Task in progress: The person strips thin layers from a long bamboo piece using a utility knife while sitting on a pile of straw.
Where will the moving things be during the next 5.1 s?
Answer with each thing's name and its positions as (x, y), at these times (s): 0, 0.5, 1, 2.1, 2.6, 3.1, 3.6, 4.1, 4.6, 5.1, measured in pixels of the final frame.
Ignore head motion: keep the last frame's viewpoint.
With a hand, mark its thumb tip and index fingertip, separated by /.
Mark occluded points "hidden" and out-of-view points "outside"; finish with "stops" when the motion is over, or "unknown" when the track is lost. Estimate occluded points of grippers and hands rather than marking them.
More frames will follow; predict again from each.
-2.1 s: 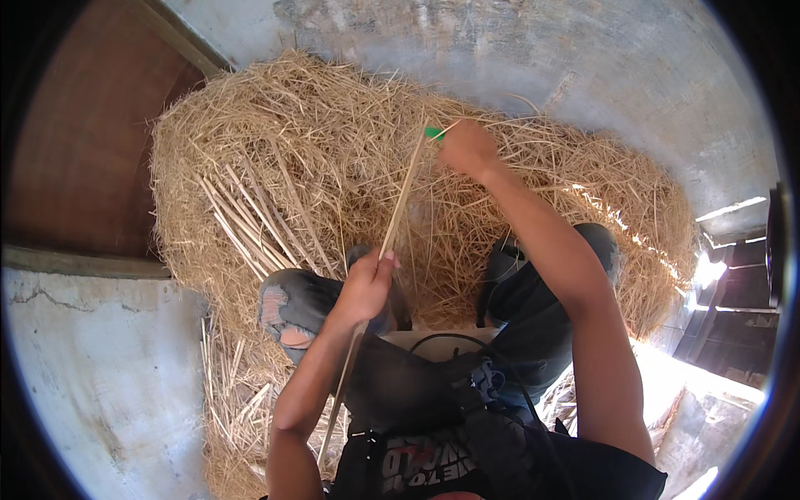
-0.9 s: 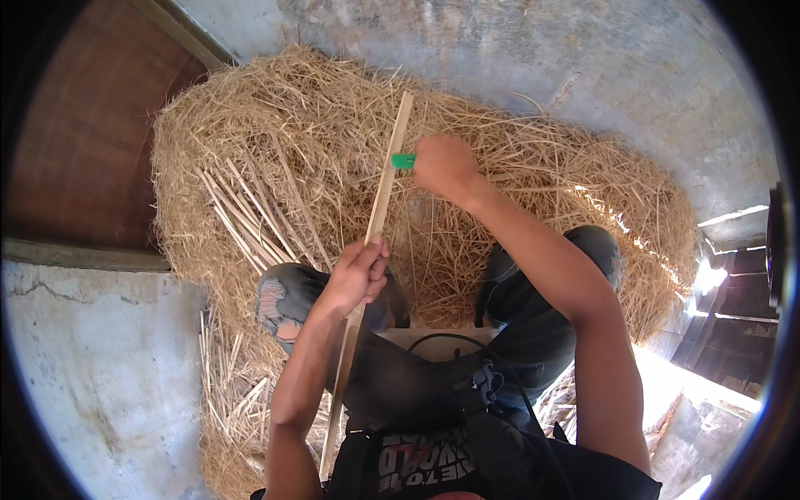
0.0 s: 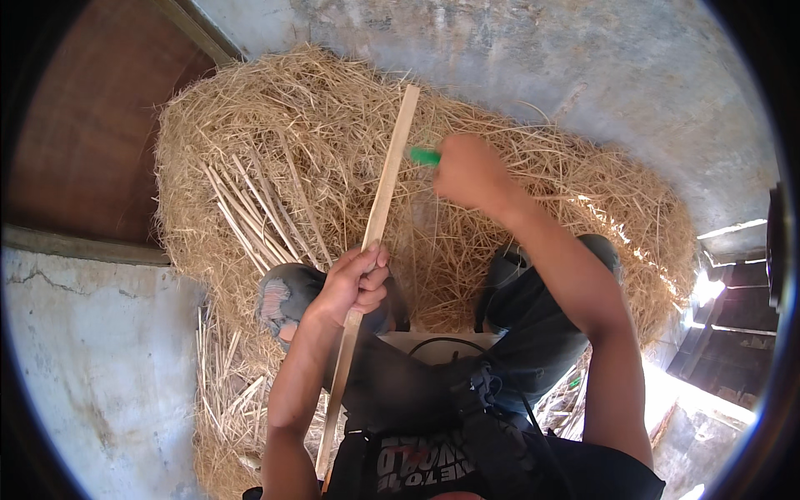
long bamboo strip: (371, 242) (379, 246) (379, 247) (379, 246) (390, 263) (377, 245) (377, 245) (382, 230) (389, 240) (378, 240)
green utility knife: (428, 156) (409, 188) (406, 210) (409, 198) (524, 95) (444, 162) (428, 195) (407, 198) (437, 144) (528, 91)
left hand: (378, 243)/(379, 264) (383, 247)/(384, 268) (384, 245)/(385, 266) (386, 248)/(390, 271) (393, 263)/(397, 285) (383, 246)/(391, 269) (377, 241)/(389, 267) (379, 234)/(394, 252) (392, 242)/(388, 252) (378, 243)/(390, 260)
right hand: (448, 174)/(455, 171) (430, 203)/(434, 198) (428, 224)/(432, 217) (430, 208)/(437, 201) (511, 114)/(518, 119) (456, 173)/(421, 112) (443, 202)/(398, 150) (422, 210)/(426, 205) (449, 162)/(454, 161) (521, 111)/(526, 116)

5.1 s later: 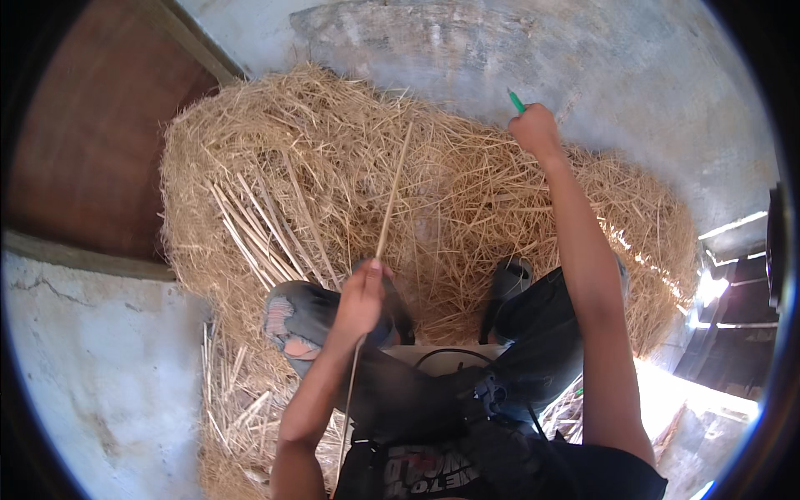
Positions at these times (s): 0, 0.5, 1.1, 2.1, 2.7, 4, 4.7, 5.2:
long bamboo strip: (378, 256) (380, 248) (383, 251) (395, 265) (378, 264) (384, 253) (272, 208) (204, 268)
green utility knife: (518, 104) (409, 224) (407, 223) (456, 143) (436, 195) (406, 214) (475, 122) (401, 192)
left hand: (378, 260)/(390, 276) (383, 254)/(389, 270) (390, 257)/(383, 270) (389, 266)/(400, 289) (369, 251)/(390, 277) (381, 259)/(393, 278) (269, 231)/(301, 244) (81, 398)/(76, 341)
right hand: (512, 124)/(517, 128) (427, 234)/(431, 230) (431, 229)/(434, 224) (465, 160)/(472, 164) (446, 204)/(409, 154) (428, 222)/(428, 213) (466, 140)/(479, 142) (362, 229)/(372, 231)

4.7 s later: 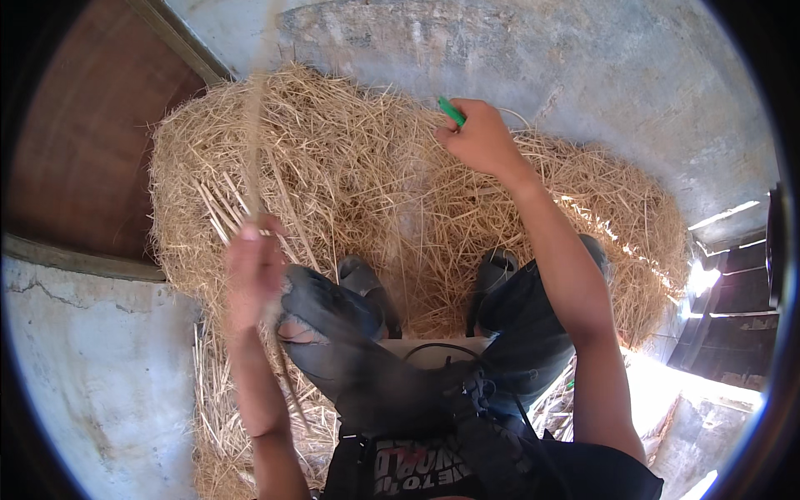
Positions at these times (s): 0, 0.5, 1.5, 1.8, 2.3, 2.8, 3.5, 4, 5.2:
long bamboo strip: (254, 200) (186, 255) (392, 150) (463, 128) (419, 85) (349, 123) (341, 150) (377, 192) (316, 152)
green utility knife: (454, 114) (376, 180) (493, 70) (552, 63) (527, 85) (387, 203) (374, 218) (395, 158) (434, 120)
left hand: (250, 222)/(282, 235) (68, 383)/(65, 326) (309, 330)/(334, 281) (385, 303)/(383, 272) (384, 236)/(406, 219) (360, 234)/(379, 228) (364, 255)/(378, 259) (379, 292)/(390, 295) (337, 312)/(337, 302)
right hand: (445, 132)/(458, 133) (336, 216)/(349, 220) (430, 71)/(436, 64) (505, 47)/(516, 33) (483, 72)/(477, 63) (404, 215)/(411, 212) (394, 222)/(398, 218) (403, 182)/(409, 181) (431, 142)/(440, 147)

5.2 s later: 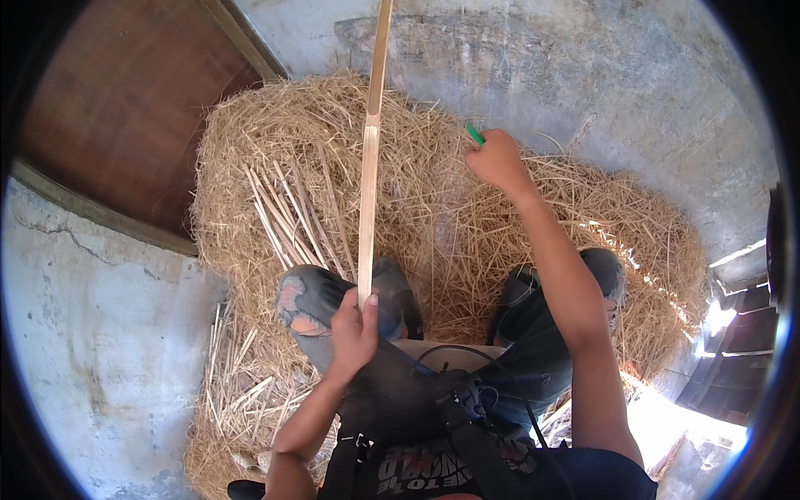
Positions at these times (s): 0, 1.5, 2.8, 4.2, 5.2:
long bamboo strip: (370, 150) (421, 162) (378, 148) (364, 132) (481, 160)
green utility knife: (476, 135) (440, 152) (455, 134) (397, 218) (620, 162)
left hand: (371, 297)/(371, 290) (386, 295)/(404, 305) (341, 279)/(375, 290) (378, 233)/(390, 233) (397, 331)/(396, 313)
right hand: (472, 154)/(479, 160) (460, 154)/(462, 157) (443, 148)/(458, 160) (415, 225)/(418, 220) (584, 150)/(595, 169)

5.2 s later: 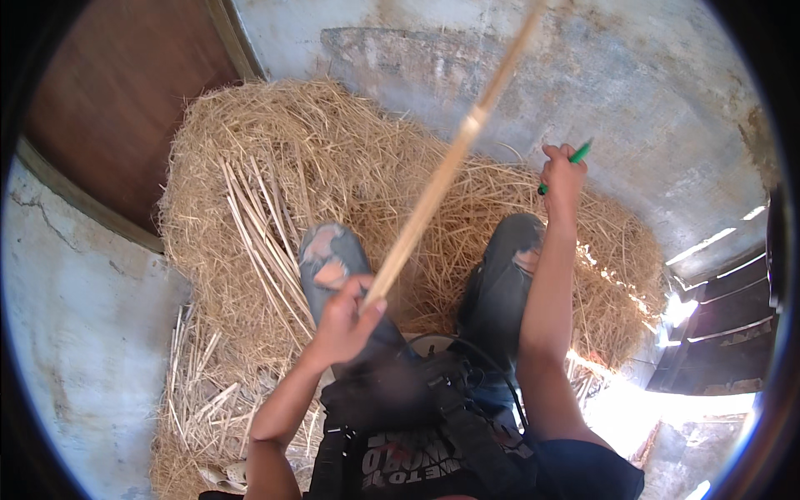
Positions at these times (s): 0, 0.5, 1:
long bamboo strip: (460, 147) (442, 141) (430, 132)
green utility knife: (576, 156) (544, 211) (442, 217)
left hand: (383, 304)/(380, 288) (420, 263)/(411, 249) (424, 237)/(415, 226)
right hand: (544, 147)/(554, 162) (505, 215)/(531, 231) (453, 225)/(456, 217)

